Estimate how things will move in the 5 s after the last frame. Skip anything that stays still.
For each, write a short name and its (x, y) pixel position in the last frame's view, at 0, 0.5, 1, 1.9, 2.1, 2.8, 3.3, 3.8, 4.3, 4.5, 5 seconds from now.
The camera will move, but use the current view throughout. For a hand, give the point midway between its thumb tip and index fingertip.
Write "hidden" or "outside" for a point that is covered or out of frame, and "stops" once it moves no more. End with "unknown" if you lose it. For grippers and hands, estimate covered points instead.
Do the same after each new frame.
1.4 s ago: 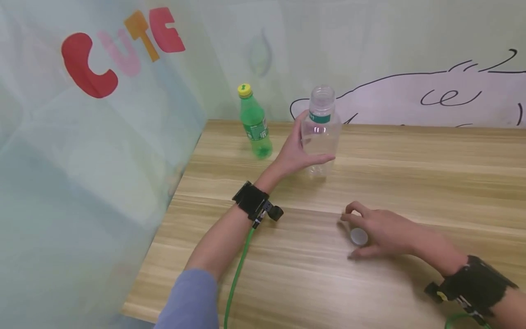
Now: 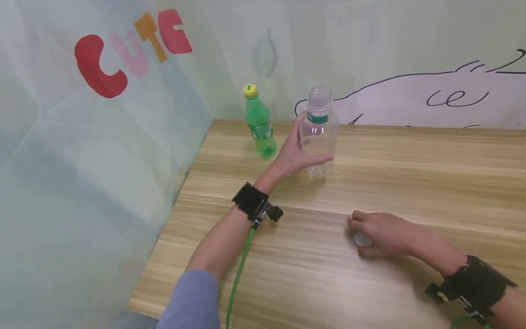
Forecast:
clear plastic bottle: (318, 133) (320, 136) (325, 144) (336, 169) (337, 171) (339, 173) stops
white bottle cap: (363, 239) (361, 240) (365, 222) (382, 194) (385, 188) (387, 172) (391, 164) (390, 162) (387, 157) (379, 151) (367, 144)
left hand: (310, 134) (311, 135) (318, 144) (328, 166) (329, 168) (331, 173) (331, 178) stops
right hand: (344, 240) (342, 240) (350, 225) (366, 197) (367, 190) (373, 175) (377, 165) (377, 162) (372, 157) (364, 152) (352, 146)

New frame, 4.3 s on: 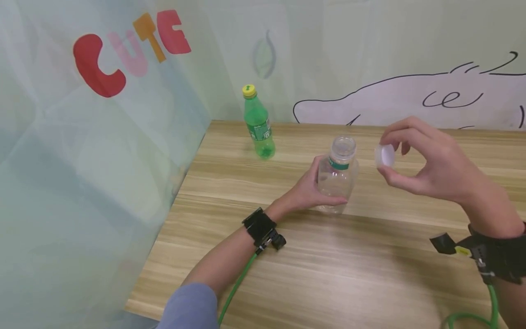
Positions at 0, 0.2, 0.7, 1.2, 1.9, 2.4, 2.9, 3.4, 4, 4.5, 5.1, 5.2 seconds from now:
white bottle cap: (385, 155) (377, 150) (365, 143) (356, 141) (352, 141) (348, 143) (348, 144) (346, 145) (345, 144) (346, 146) (342, 147) (343, 150)
right hand: (370, 156) (362, 151) (351, 145) (343, 144) (336, 144) (334, 147) (337, 149) (334, 150) (330, 148) (325, 148) (325, 157) (325, 157)

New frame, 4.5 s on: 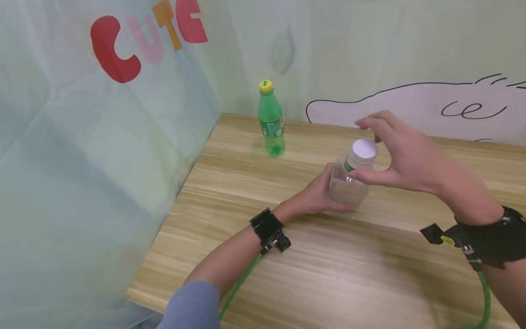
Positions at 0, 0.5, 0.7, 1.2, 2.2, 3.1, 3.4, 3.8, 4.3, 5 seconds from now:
right hand: (342, 152) (344, 161) (344, 161) (340, 157) (346, 163) (340, 161) (339, 161) (338, 161) (338, 159) (354, 149)

